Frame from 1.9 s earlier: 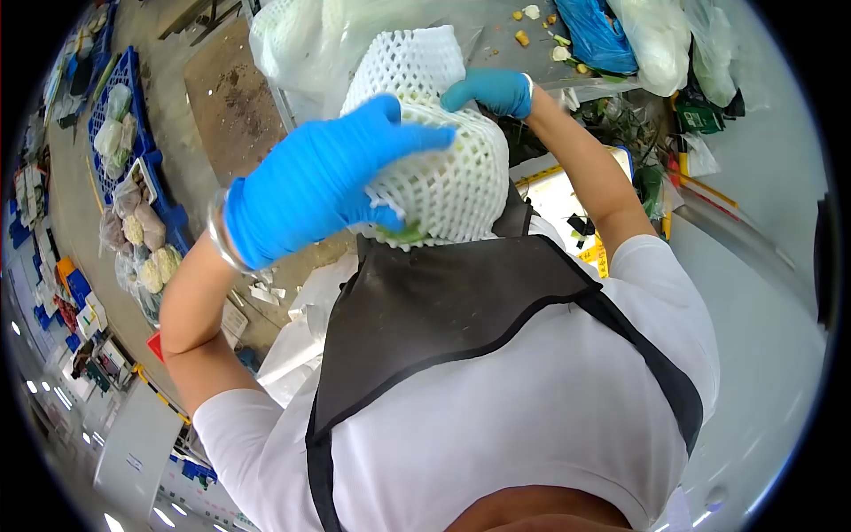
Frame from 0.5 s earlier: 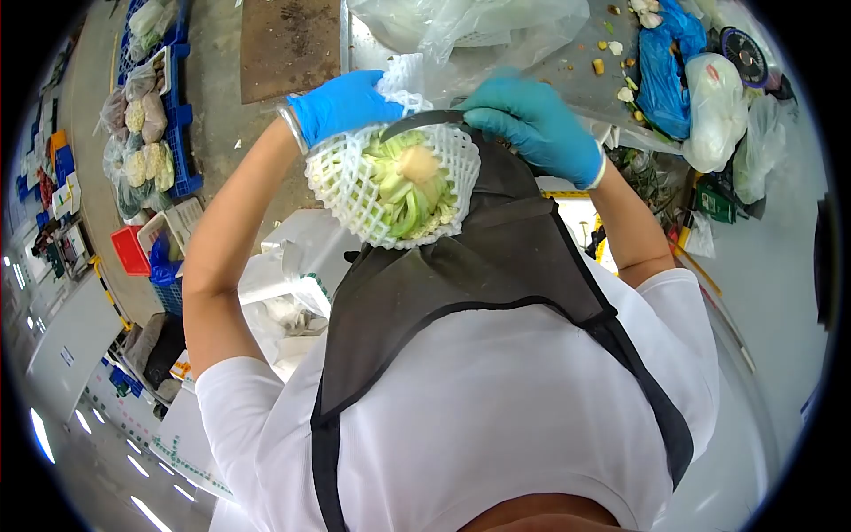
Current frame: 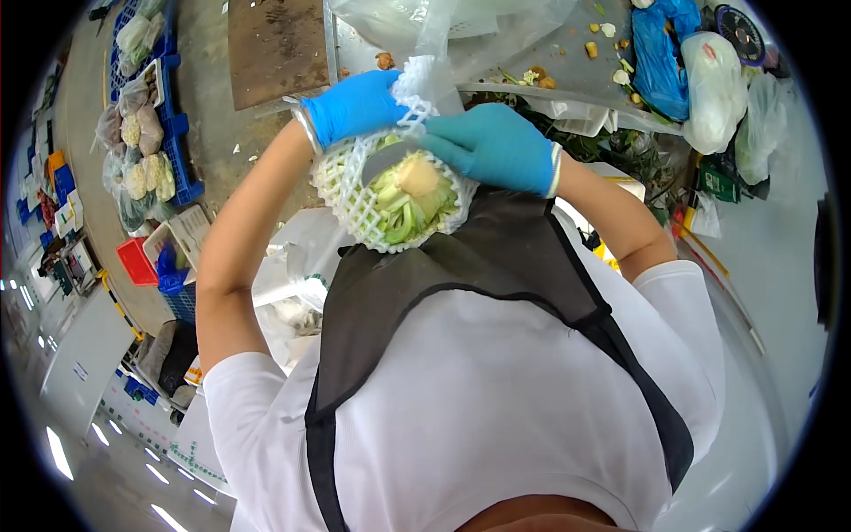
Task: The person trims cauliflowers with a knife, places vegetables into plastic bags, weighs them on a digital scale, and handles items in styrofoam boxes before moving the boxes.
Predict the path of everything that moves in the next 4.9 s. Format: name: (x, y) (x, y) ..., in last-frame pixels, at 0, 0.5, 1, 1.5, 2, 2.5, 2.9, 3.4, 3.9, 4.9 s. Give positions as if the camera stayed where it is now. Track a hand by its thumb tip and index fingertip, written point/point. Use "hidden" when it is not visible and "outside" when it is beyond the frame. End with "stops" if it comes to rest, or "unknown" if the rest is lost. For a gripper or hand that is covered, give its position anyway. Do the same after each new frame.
cauliflower in white foam net: (395, 184) (395, 177) (378, 155) (447, 110) (531, 95) outside outside (136, 88) (208, 59) hidden
curved knife with wooden handle: (406, 146) (460, 152) (537, 86) (580, 53) stops
clear plastic bag of cauliflowers: (452, 27) (452, 27) (452, 27) (452, 27) outside outside outside (170, 60) (236, 29) (257, 30)
left hand: (419, 113)/(412, 94) (400, 118)/(398, 97) (343, 106)/(345, 78) (452, 69)/outside (402, 51)/(384, 39) (285, 3)/(291, 17) (215, 9)/(216, 20) (76, 114)/(80, 115) (190, 89)/(193, 95) (182, 52)/(154, 57)
right hand: (436, 145)/(440, 142) (465, 152)/(470, 166) (602, 84)/(604, 90) (529, 118)/(485, 40) (567, 65)/(545, 57) (393, 9)/outside outside unknown

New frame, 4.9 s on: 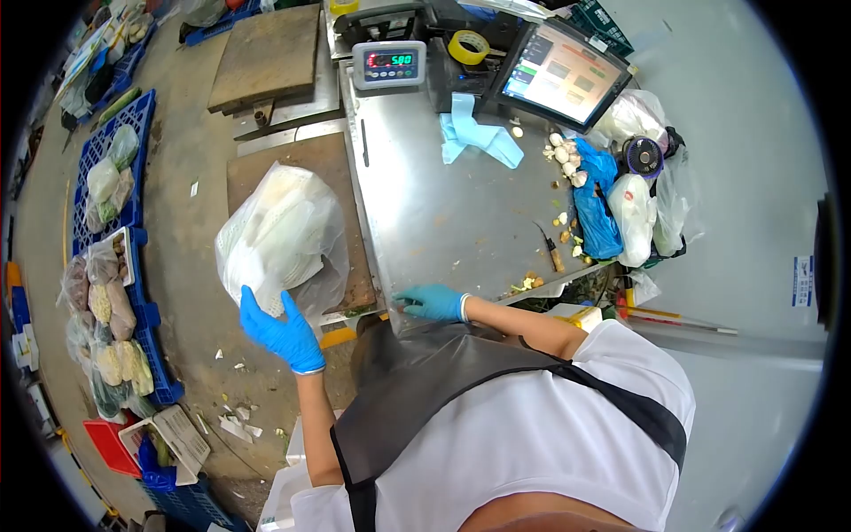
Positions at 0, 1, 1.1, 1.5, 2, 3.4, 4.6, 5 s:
cauliflower in white foam net: hidden (326, 270) (326, 270) (326, 270) (326, 270) (257, 282) hidden hidden
clear plastic bag of cauliflowers: (281, 242) (281, 242) (281, 242) (281, 242) (281, 242) (288, 245) (498, 212) (496, 216)
left hand: (284, 294)/(245, 289) (511, 252)/(500, 226) (516, 258)/(505, 232) (515, 269)/(503, 245) (514, 261)/(503, 237) (272, 369)/(270, 364) (561, 197)/(569, 129) (588, 248)/(583, 226)
right hand: (406, 310)/(396, 297) (528, 220)/(517, 215) (536, 187)/(527, 179) (553, 100)/(554, 98) (541, 113)/(542, 119) (370, 211)/(369, 203) (580, 203)/(571, 192) (580, 187)/(572, 184)

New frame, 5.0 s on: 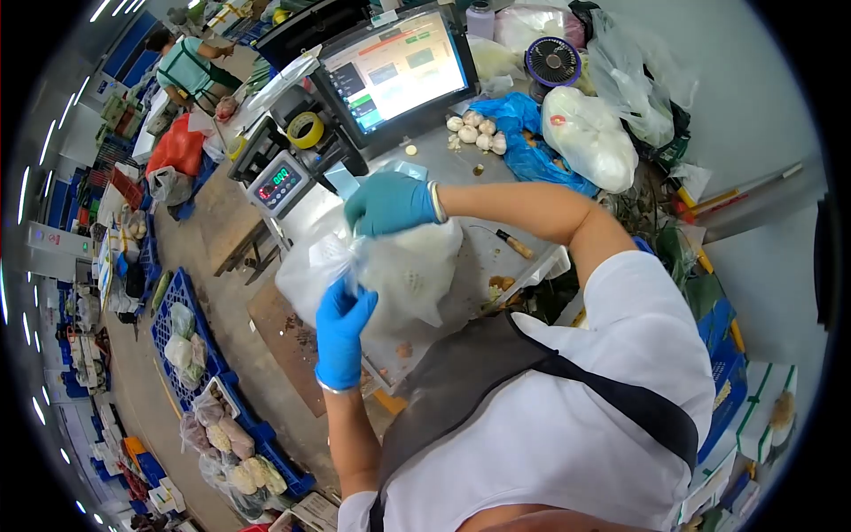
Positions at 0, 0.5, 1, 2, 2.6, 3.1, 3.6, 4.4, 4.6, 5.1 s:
clear plastic bag of cauliflowers: (379, 273) (388, 261) (402, 266) (408, 277) (407, 275) (407, 275) (407, 275) (407, 275) (407, 275) (402, 285)
left hand: (375, 299)/(361, 280) (342, 308)/(336, 284) (433, 319)/(424, 299) (350, 203)/(354, 202) (413, 210)/(413, 205) (432, 238)/(433, 234) (332, 178)/(331, 175) (334, 199)/(332, 191) (313, 236)/(313, 230) (321, 333)/(320, 325)
right hand: (362, 229)/(365, 226) (400, 229)/(385, 241) (420, 232)/(412, 231) (444, 252)/(423, 236) (500, 238)/(489, 237) (549, 268)/(543, 275) (443, 165)/(444, 169) (323, 151)/(325, 153) (386, 172)/(371, 169) (417, 226)/(396, 211)

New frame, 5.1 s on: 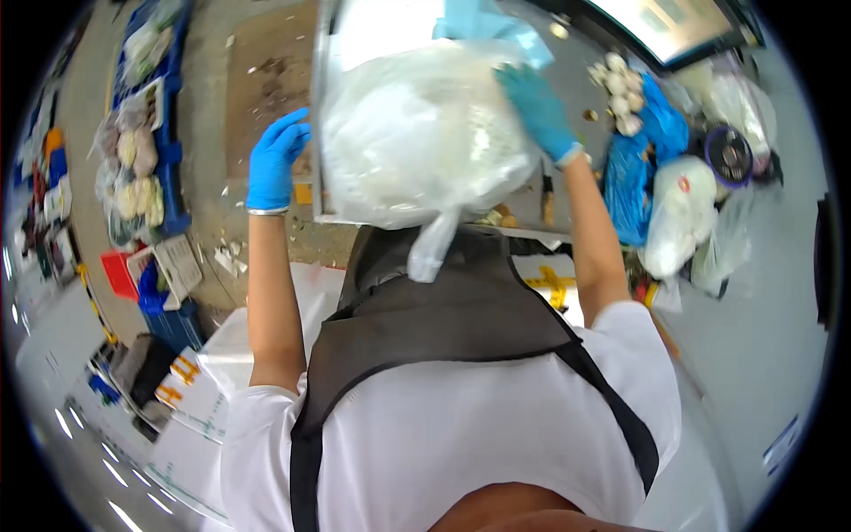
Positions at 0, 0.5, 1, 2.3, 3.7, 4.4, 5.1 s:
clear plastic bag of cauliflowers: (425, 136) (390, 154) (265, 223) (103, 116) (122, 61) stops
left hand: (295, 128)/(301, 115) (209, 285)/(209, 275) (197, 310)/(198, 304) (121, 228)/(124, 226) (108, 200)/(112, 201) (117, 177)/(122, 175) (159, 202)/(164, 200)
right hand: (504, 107)/(502, 73) (428, 189)/(418, 170) (210, 190)/(230, 160) (66, 111)/(71, 116) (130, 86)/(133, 86) (149, 199)/(154, 195) (223, 320)/(227, 314)

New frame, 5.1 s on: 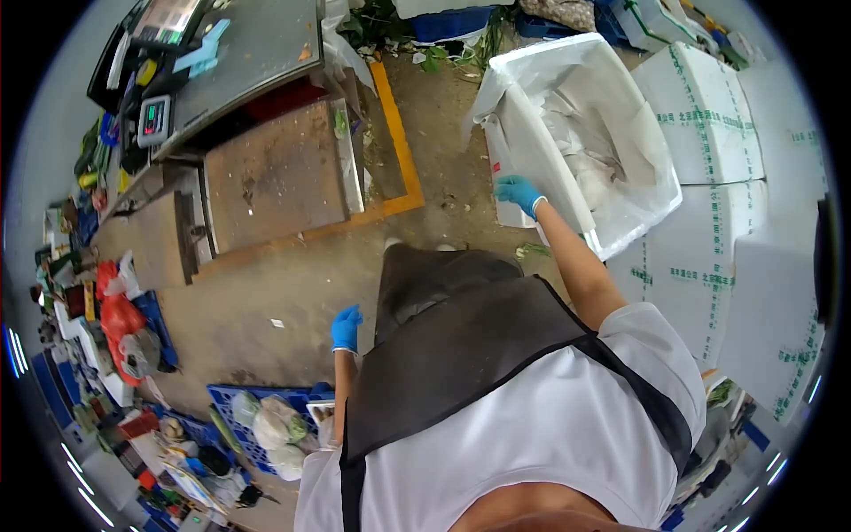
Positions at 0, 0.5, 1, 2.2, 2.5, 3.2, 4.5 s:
empty clear plastic bag: hidden (343, 32) (338, 26) outside outside (237, 9) (263, 23)
left hand: (355, 310)/(357, 307) (312, 177)/(314, 177) (324, 34)/(305, 22) (377, 7)/(383, 14) outside (256, 51)/(261, 49) (253, 24)/(247, 40)
right hand: (499, 185)/(493, 183) (384, 74)/(390, 80) (347, 56)/(348, 57) outside outside (277, 16)/(273, 21) unknown

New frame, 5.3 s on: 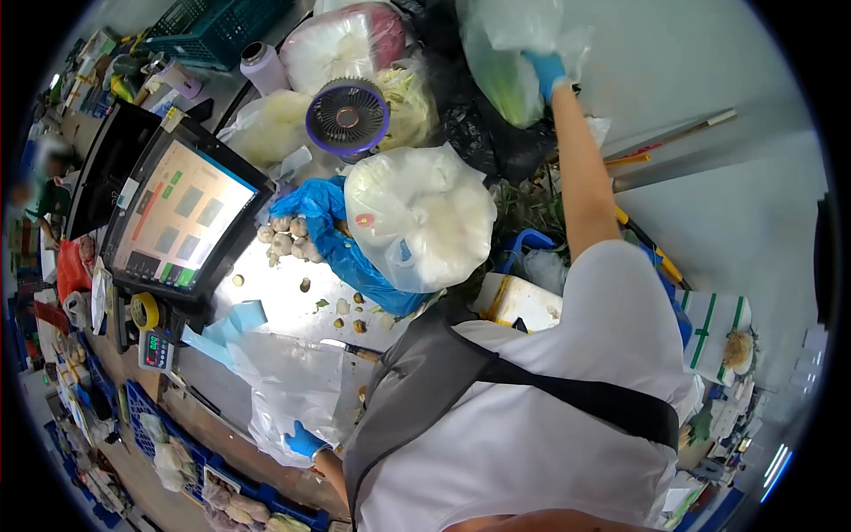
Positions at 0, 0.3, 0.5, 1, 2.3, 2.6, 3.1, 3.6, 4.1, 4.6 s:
empty clear plastic bag: (295, 392) (293, 391) (293, 391) (288, 390) (248, 342) stops
lavender thermos bottle: (263, 69) (263, 69) (263, 69) (263, 69) (232, 86) (235, 95) (245, 86) (255, 76) hidden hidden
blue plastic bag of produce: (343, 246) (343, 246) (343, 246) (343, 246) (343, 246) (343, 246) (343, 246) (343, 246) (362, 249) (364, 265)
left hand: (294, 421)/(283, 431) (297, 412)/(283, 422) (288, 402)/(271, 411) (321, 389)/(299, 394) (299, 298)/(278, 280) (303, 308)/(283, 291) unknown
right hand: (526, 53)/(542, 49) (451, 132)/(478, 95) (466, 105)/(475, 96) (291, 69)/(285, 62) (213, 82)/(221, 68) (217, 93)/(227, 80) unknown

